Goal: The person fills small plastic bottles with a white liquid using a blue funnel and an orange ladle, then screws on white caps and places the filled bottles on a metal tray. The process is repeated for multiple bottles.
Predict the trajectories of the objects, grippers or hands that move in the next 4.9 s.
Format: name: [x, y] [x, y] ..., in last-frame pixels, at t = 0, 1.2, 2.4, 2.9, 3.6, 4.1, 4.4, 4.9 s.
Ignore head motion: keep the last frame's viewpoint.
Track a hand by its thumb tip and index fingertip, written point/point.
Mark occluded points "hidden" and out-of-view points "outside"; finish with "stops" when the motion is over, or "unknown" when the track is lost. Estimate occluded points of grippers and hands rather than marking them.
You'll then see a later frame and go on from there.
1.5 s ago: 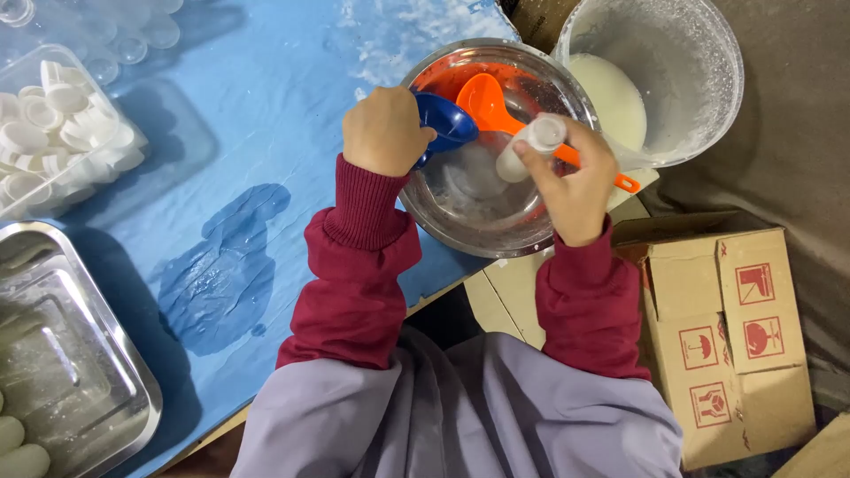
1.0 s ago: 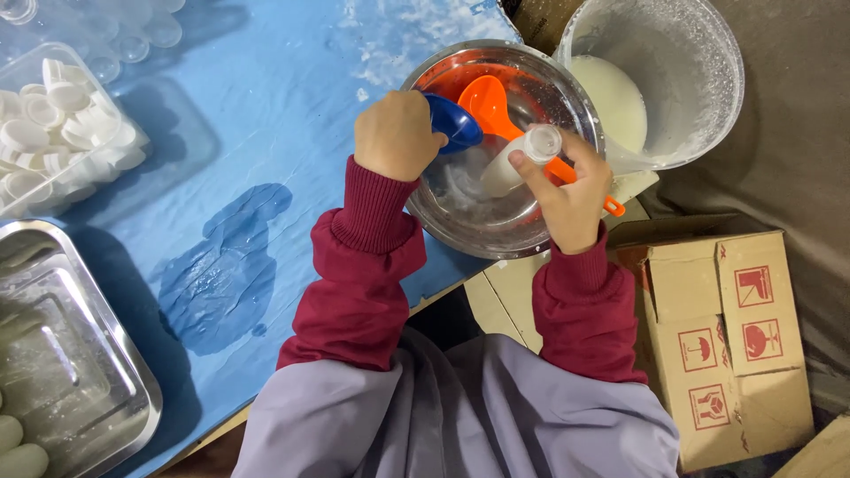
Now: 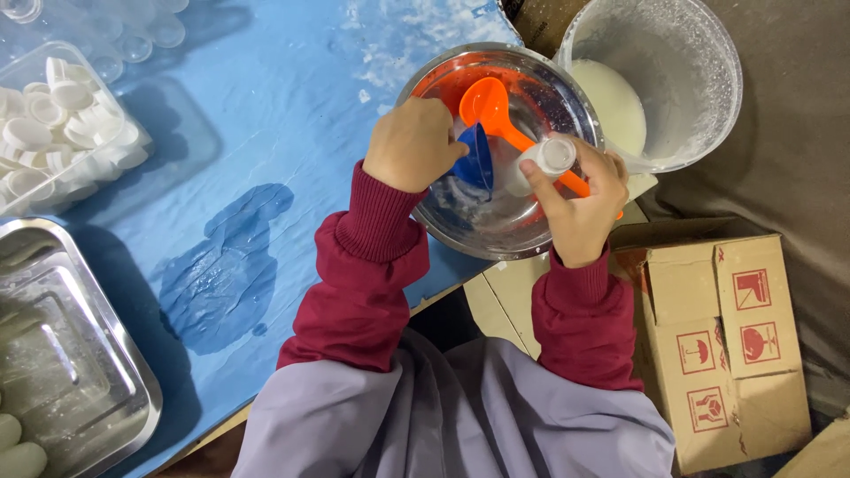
bottle of white liquid: [538, 166] [241, 298] [157, 280] [146, 277] [148, 278] stops
white screw cap: hidden hidden hidden [15, 125] [62, 234] [118, 273] [106, 284] [111, 287]
left hand: [460, 145]/[445, 148] [265, 328]/[223, 267] [186, 291]/[121, 267] [178, 288]/[110, 269] [177, 280]/[113, 259] [172, 284]/[111, 260] [171, 283]/[121, 259] [174, 282]/[123, 258]
right hand: [519, 161]/[550, 142] [219, 323]/[223, 278] [88, 298]/[87, 239] [17, 146]/[21, 109] [93, 263]/[30, 223] [144, 286]/[96, 266] [128, 295]/[84, 272] [126, 297]/[89, 275]

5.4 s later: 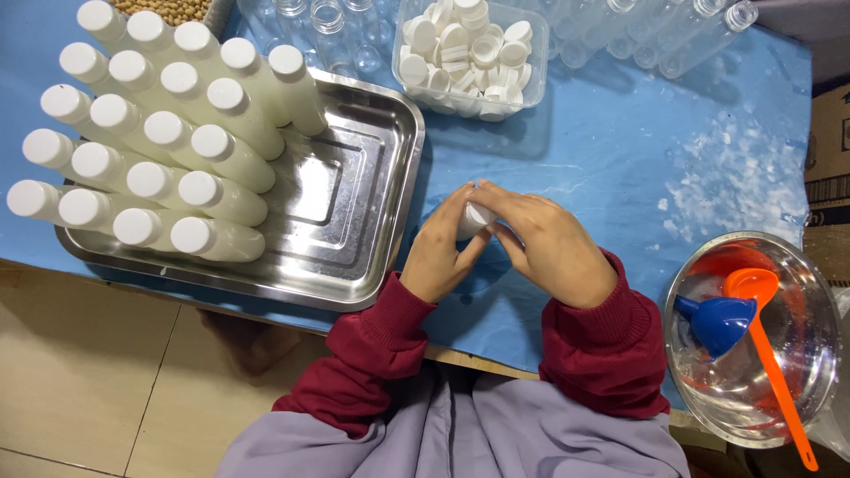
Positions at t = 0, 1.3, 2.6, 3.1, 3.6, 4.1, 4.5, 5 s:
bottle of white liquid: [470, 222] [472, 217] [469, 223] [470, 223] [488, 235] [491, 239] [487, 235] [493, 216]
white screw cap: [479, 211] [483, 205] [479, 212] [479, 214] [498, 229] [501, 236] [495, 229] [513, 199]
left hand: [491, 227]/[477, 185] [493, 228]/[485, 190] [489, 231]/[483, 194] [485, 230]/[485, 196] [500, 241]/[505, 210] [504, 248]/[511, 215] [497, 238]/[501, 211] [509, 236]/[486, 184]
right hand: [494, 227]/[468, 194] [480, 226]/[475, 185] [451, 215]/[498, 209] [453, 212]/[502, 223] [473, 222]/[517, 235] [472, 232]/[520, 238] [471, 227]/[518, 244] [488, 212]/[510, 193]

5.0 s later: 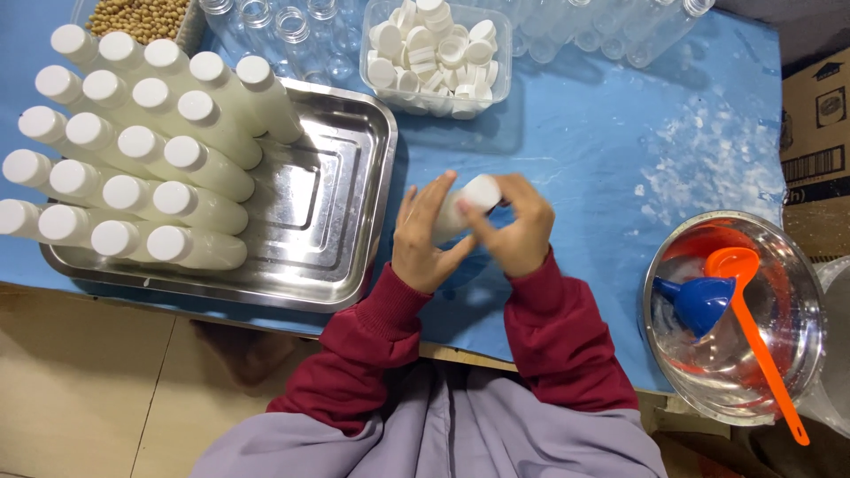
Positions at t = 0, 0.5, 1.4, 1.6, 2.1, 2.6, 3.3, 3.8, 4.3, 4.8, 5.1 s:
bottle of white liquid: [464, 208] [536, 175] [499, 183] [491, 190] [495, 187] [510, 184] [507, 187] [477, 199] [467, 211] [333, 189] [266, 156]
white screw cap: [482, 191] [566, 138] [541, 155] [532, 158] [539, 151] hidden hidden [511, 167] [503, 171] [318, 180] [223, 139]
left hand: [481, 228]/[453, 178] [493, 242]/[449, 180] [489, 237]/[454, 179] [480, 229]/[458, 181] [491, 237]/[461, 183] [490, 240]/[450, 185] [491, 242]/[450, 184] [480, 233]/[460, 185] [470, 249]/[446, 204] [360, 223]/[325, 168] [299, 194]/[260, 164]
right hand: [459, 206]/[479, 186] [578, 134]/[550, 146] [537, 160]/[520, 152] [528, 163]/[509, 158] [539, 154]/[512, 155] [536, 152]/[496, 164] [532, 161]/[498, 168] [500, 179]/[490, 161] [508, 168]/[466, 178] [308, 210]/[326, 150] [226, 169]/[242, 123]

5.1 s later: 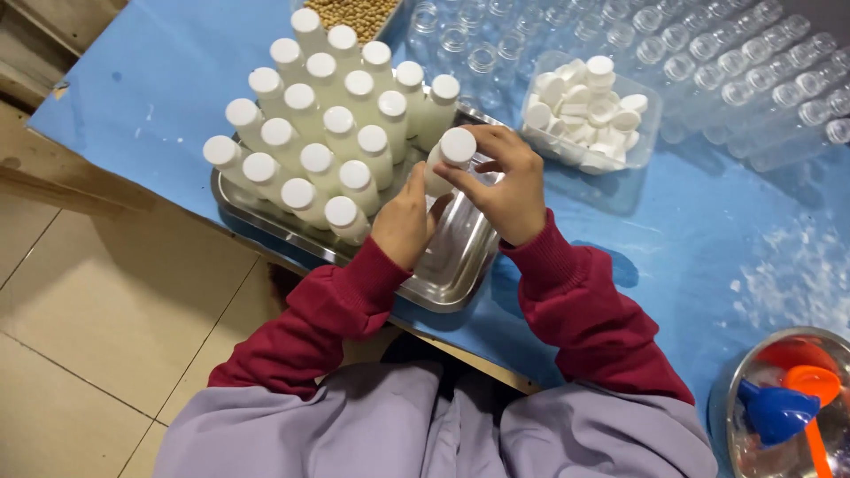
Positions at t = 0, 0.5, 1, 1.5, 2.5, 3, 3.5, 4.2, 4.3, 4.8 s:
bottle of white liquid: [446, 162] [430, 156] [430, 158] [426, 140] stops
white screw cap: [457, 145] [431, 135] [435, 141] [431, 120] stops
left hand: [447, 200]/[425, 165] [430, 214]/[407, 175] [433, 211]/[406, 174] [436, 207]/[408, 165] [446, 232]/[427, 186] [579, 253]/[585, 197] [660, 200]/[657, 179] [675, 133]/[665, 121] [677, 131]/[673, 122] [677, 133]/[673, 124]
right hand: [433, 167]/[456, 133] [415, 152]/[436, 124] [417, 179]/[439, 147] [414, 167]/[433, 138] [439, 206]/[452, 184] [608, 243]/[621, 230] [720, 226]/[731, 209] [699, 149]/[709, 139] [700, 142]/[712, 131] [690, 141]/[716, 121]

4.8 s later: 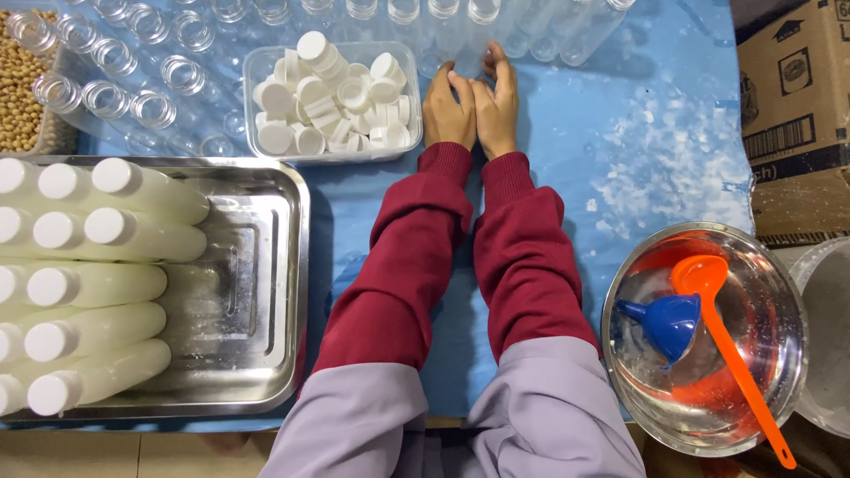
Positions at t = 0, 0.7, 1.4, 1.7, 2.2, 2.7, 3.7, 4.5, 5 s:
blue funnel: [665, 323] [665, 323] [665, 323] [665, 323] [669, 316] [664, 305] [781, 317] [782, 353] [775, 347]
orange ladle: [722, 340] [722, 340] [722, 340] [722, 340] [722, 340] [722, 340] [722, 340] [722, 340] [743, 387]
empty clear plastic bottle: [474, 40] [484, 74] [537, 277] [616, 406] [765, 418] [788, 404] [708, 358] hidden hidden
left hand: [454, 76]/[452, 63] [460, 83]/[460, 70] [505, 288]/[517, 236] [578, 404]/[575, 352] [665, 369]/[639, 339] [659, 331]/[645, 331] [768, 313]/[709, 331] [792, 354]/[718, 348] [755, 349]/[704, 351]
right hand: [471, 79]/[488, 43] [479, 94]/[494, 55] [508, 308]/[538, 256] [578, 420]/[632, 371] [707, 407]/[767, 381] [739, 389]/[792, 384] [682, 349]/[715, 344] [703, 368]/[751, 369] [780, 438]/[807, 436]

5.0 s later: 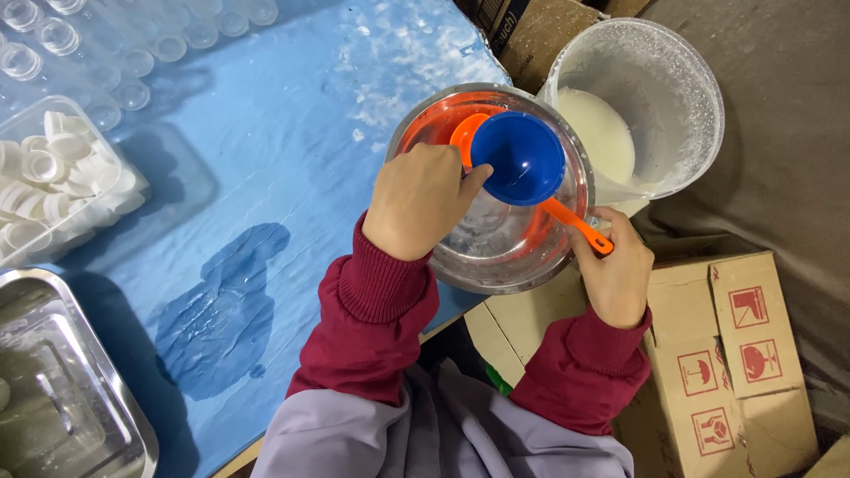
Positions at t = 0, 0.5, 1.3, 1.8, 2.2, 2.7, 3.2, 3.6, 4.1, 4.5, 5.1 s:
orange ladle: [547, 204] [562, 199] [598, 130] [595, 142] [601, 124] [605, 137] [589, 128] [591, 133] [592, 138] [597, 122] [608, 123]
left hand: [483, 170]/[445, 196] [479, 161]/[448, 191] [481, 161]/[449, 193] [485, 161]/[451, 194] [485, 161]/[451, 193] [482, 164]/[449, 198] [484, 161]/[451, 195] [485, 160]/[452, 194] [483, 161]/[452, 187] [484, 159]/[453, 184] [480, 156]/[458, 179]
right hand: [574, 226]/[594, 212] [604, 228]/[593, 209] [615, 121]/[613, 126] [591, 138]/[585, 147] [602, 123]/[601, 125] [605, 136]/[602, 145] [581, 120]/[574, 126] [616, 130]/[611, 145] [592, 134]/[586, 143] [604, 118]/[601, 124] [620, 119]/[620, 125]

